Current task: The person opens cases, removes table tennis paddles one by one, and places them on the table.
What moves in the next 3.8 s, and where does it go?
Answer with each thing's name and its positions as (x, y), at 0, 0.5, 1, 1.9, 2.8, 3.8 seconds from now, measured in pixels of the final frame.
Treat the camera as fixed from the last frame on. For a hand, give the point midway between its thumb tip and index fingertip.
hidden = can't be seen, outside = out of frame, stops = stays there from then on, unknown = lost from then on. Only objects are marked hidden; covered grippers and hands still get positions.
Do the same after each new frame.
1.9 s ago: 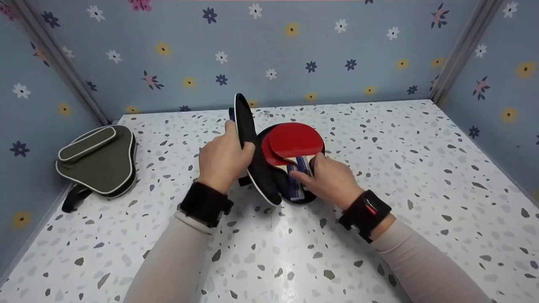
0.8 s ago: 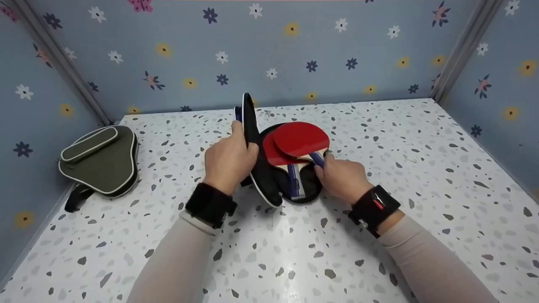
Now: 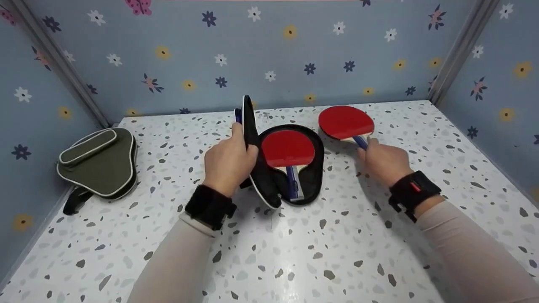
red table tennis paddle: (348, 125) (388, 117) (401, 120) (405, 126) (418, 127) (418, 127)
red table tennis paddle: (289, 153) (289, 153) (289, 153) (289, 153) (289, 153) (316, 153)
right hand: (360, 149) (397, 138) (409, 145) (414, 149) (346, 152) (296, 180)

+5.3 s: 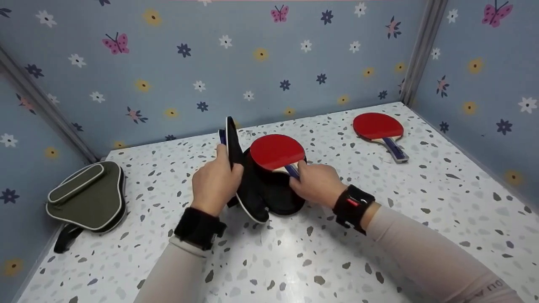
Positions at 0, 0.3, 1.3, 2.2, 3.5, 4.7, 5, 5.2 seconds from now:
red table tennis paddle: (280, 155) (298, 144) (385, 118) (386, 124) (379, 126) stops
blue paddle case: (255, 175) (260, 175) (261, 174) (260, 174) (263, 174) (271, 167) (272, 170) (273, 171)
left hand: (226, 155) (225, 153) (225, 154) (225, 155) (233, 156) (269, 169) (279, 173) (283, 173)
right hand: (291, 173) (308, 163) (389, 140) (387, 145) (374, 141) (316, 154) stops

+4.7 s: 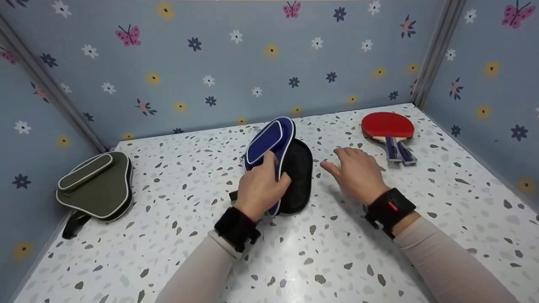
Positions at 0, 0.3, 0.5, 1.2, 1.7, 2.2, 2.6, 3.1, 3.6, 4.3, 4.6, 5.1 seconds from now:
blue paddle case: (276, 164) (278, 167) (279, 168) (280, 173) (281, 172) (282, 172) (279, 169) (260, 161) (239, 156) (208, 155) (202, 154) (197, 154)
left hand: (274, 166) (284, 170) (288, 170) (296, 180) (299, 196) (301, 194) (292, 189) (270, 180) (245, 173) (210, 171) (204, 169) (201, 169)
right hand: (323, 152) (319, 154) (319, 154) (319, 155) (319, 156) (316, 158) (309, 164) stops

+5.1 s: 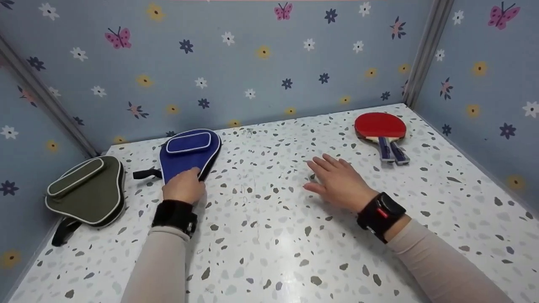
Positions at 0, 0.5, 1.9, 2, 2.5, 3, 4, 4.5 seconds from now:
olive green paddle case: (88, 191) (88, 191) (88, 191) (90, 188) (88, 187) (89, 186) (98, 174) (131, 145)
left hand: (195, 172) (189, 164) (114, 176) (114, 179) (106, 180) (102, 184) (107, 174) (135, 151)

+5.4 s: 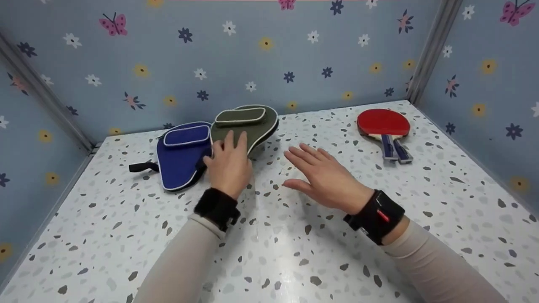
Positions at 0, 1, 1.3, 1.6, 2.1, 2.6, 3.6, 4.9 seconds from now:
olive green paddle case: (243, 132) (278, 151) (281, 153) (283, 155) (290, 162) (293, 166) (303, 173) (294, 180)
left hand: (239, 140) (275, 160) (277, 166) (282, 173) (286, 184) (291, 184) (283, 193) (264, 170)

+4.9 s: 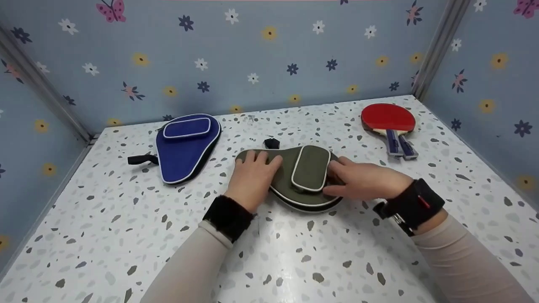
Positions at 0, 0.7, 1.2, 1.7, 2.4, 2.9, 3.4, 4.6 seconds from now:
left hand: (267, 164) (267, 172) (289, 183) (286, 172) unknown
right hand: (320, 179) (325, 143) (320, 151) (325, 158) (332, 160) (337, 163) (335, 163) (341, 177)

